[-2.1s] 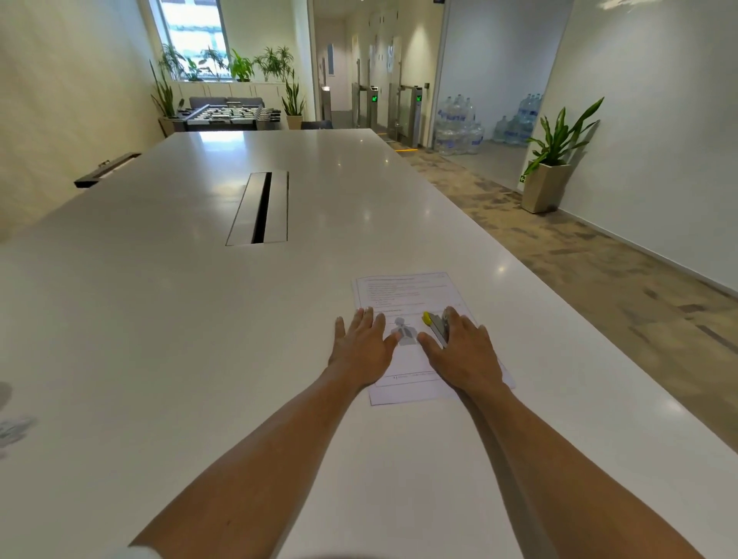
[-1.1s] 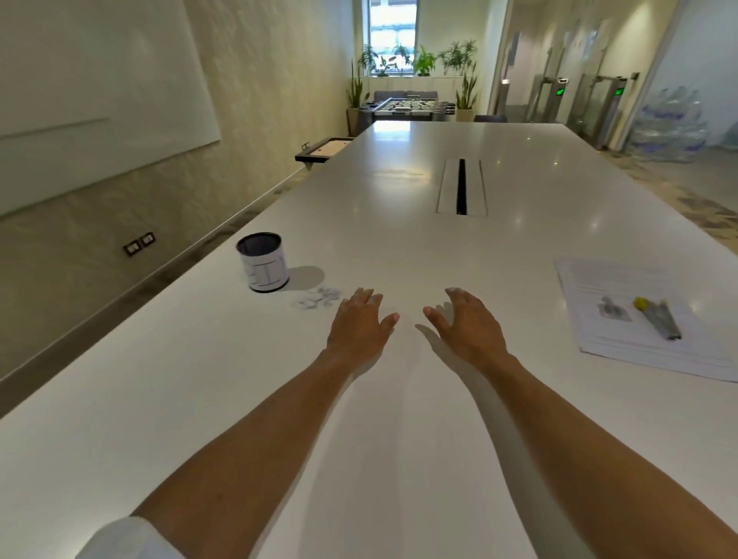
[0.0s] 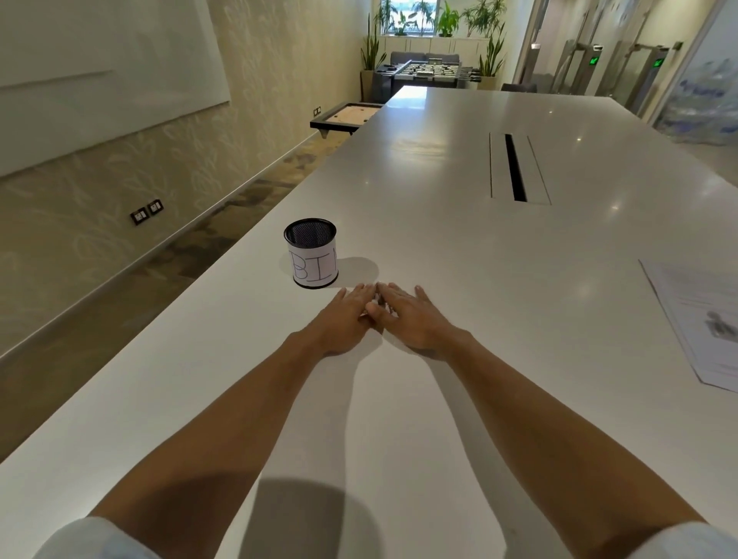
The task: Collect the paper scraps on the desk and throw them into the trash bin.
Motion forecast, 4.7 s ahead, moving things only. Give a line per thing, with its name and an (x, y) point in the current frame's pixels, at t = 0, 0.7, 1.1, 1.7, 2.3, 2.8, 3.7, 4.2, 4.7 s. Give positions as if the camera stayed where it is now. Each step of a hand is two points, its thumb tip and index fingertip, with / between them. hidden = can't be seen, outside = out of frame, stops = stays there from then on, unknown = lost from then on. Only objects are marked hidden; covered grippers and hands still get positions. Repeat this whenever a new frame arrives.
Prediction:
bunch of white paper scraps: (376, 301) (376, 305) (373, 302) (369, 300) (343, 219) (313, 235) hidden hidden hidden
left hand: (375, 313)/(380, 284) (376, 310)/(382, 286) (368, 312)/(366, 297) (364, 301)/(365, 302) (340, 225)/(335, 219) (285, 224)/(307, 215) (310, 246)/(318, 244) (340, 269)/(342, 249) (360, 320)/(368, 296)
right hand: (368, 303)/(371, 289) (377, 316)/(380, 293) (373, 318)/(384, 306) (370, 299)/(372, 302) (336, 226)/(339, 220) (328, 221)/(307, 222) (329, 238)/(314, 237) (400, 264)/(382, 260) (399, 324)/(373, 299)

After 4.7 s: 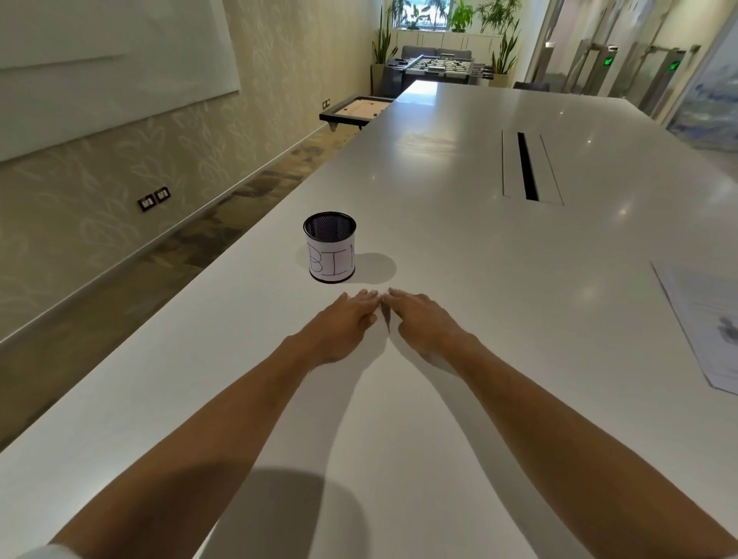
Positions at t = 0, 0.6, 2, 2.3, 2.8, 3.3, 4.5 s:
small white paper scraps: hidden (385, 301) (370, 270) hidden hidden hidden hidden
left hand: (371, 312)/(379, 289) (385, 311)/(381, 307) (357, 265)/(367, 265) (325, 205)/(334, 204) (312, 217)/(326, 213) (326, 213)/(335, 203) (367, 310)/(372, 302)
right hand: (409, 317)/(384, 292) (394, 309)/(391, 312) (381, 271)/(376, 276) (358, 215)/(353, 220) (345, 213)/(341, 209) (373, 217)/(351, 205) (400, 319)/(403, 326)

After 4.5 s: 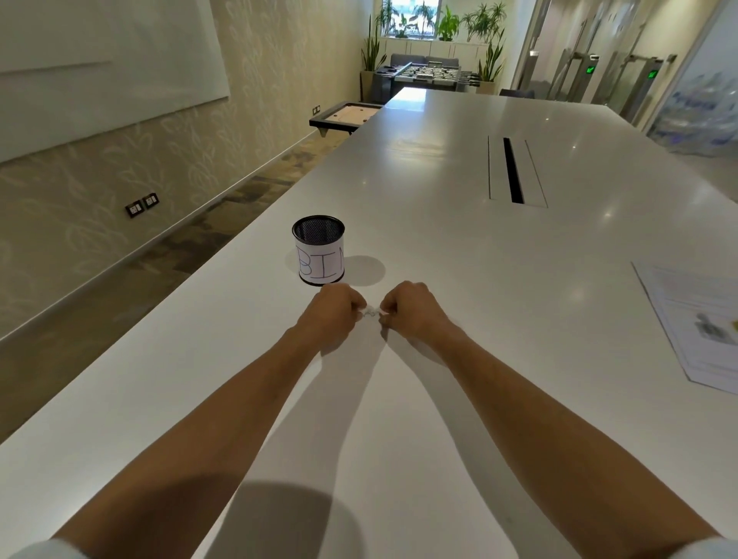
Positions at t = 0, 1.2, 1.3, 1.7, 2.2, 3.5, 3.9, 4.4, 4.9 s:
small white paper scraps: (371, 312) hidden hidden (352, 235) (320, 212) hidden hidden hidden hidden
left hand: (356, 311)/(361, 303) (356, 311)/(362, 312) (354, 305)/(360, 306) (346, 234)/(349, 244) (305, 213)/(314, 214) (353, 314)/(357, 303) (342, 310)/(345, 305) (331, 309)/(333, 305) (331, 308)/(334, 310)
right hand: (388, 320)/(392, 327) (379, 310)/(377, 314) (383, 311)/(374, 314) (356, 237)/(355, 241) (334, 210)/(322, 209) (392, 309)/(384, 311) (384, 313)/(371, 319) (363, 315)/(365, 313) (375, 320)/(365, 314)

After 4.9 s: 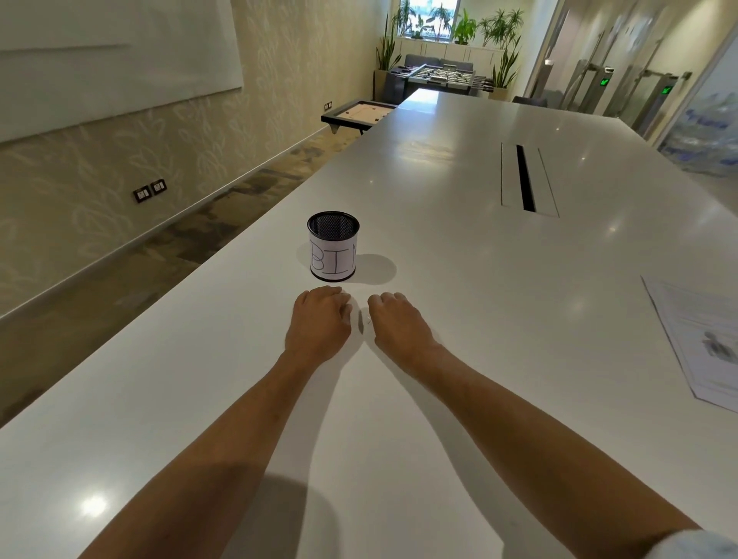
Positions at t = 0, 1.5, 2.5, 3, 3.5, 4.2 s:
left hand: (342, 304)/(344, 306) (340, 308)/(341, 316) (342, 306)/(342, 313) (340, 307)/(335, 319) (341, 308)/(343, 313) (342, 307)/(343, 313)
right hand: (386, 319)/(376, 312) (373, 321)/(395, 320) (375, 323)/(369, 313) (383, 272)/(375, 271) (350, 207)/(342, 213) (355, 223)/(336, 218)

